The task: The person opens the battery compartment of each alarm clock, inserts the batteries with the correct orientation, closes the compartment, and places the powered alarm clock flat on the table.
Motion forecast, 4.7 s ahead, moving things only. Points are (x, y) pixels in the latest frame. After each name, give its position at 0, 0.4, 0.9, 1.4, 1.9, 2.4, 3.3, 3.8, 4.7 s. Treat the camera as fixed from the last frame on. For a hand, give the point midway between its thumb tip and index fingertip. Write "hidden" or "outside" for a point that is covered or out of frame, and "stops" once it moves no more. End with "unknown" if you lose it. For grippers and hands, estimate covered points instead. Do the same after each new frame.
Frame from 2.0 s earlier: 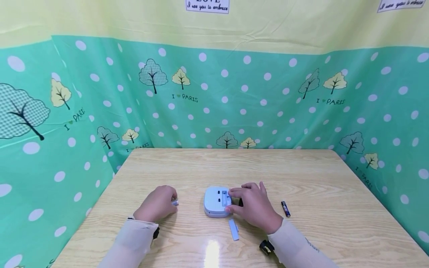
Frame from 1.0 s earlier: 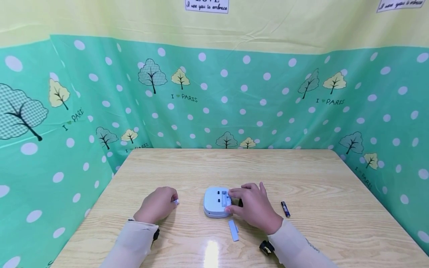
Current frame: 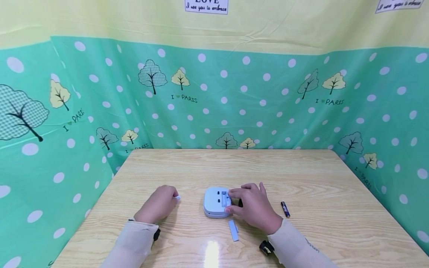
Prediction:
white battery: (178, 198) (179, 199) (180, 200) (183, 198) (186, 196) (192, 192) (199, 188) (201, 187) (205, 187)
left hand: (174, 202) (178, 202) (178, 201) (179, 201) (184, 196) (190, 191) (197, 186) (198, 186) (203, 186)

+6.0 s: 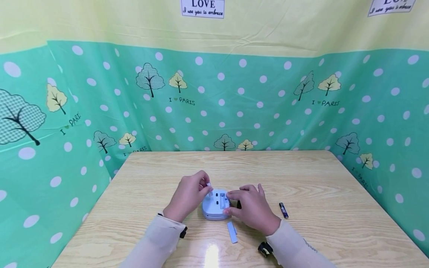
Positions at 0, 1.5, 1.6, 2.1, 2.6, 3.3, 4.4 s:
white battery: (210, 190) (217, 192) (218, 192) (220, 193) (222, 196) stops
left hand: (208, 188) (216, 192) (217, 193) (220, 194) (221, 195) stops

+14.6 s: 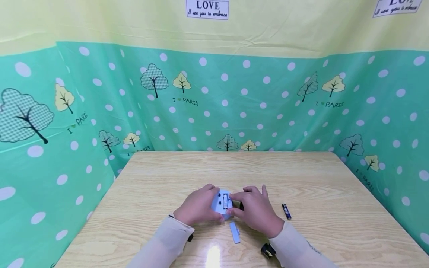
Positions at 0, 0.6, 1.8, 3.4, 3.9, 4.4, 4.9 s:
light blue battery cover: (235, 233) (235, 233) (235, 233) (235, 228) (235, 225) (233, 220) (230, 210)
right hand: (226, 206) (228, 209) (236, 234) (236, 232) (235, 229) (235, 224) (232, 212)

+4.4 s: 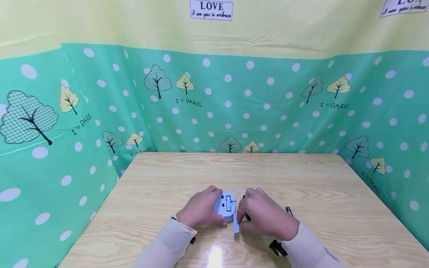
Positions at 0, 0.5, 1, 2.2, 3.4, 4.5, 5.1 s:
light blue battery cover: (236, 223) (233, 212) (231, 205) (229, 203) stops
right hand: (238, 227) (235, 215) (233, 206) (230, 207) stops

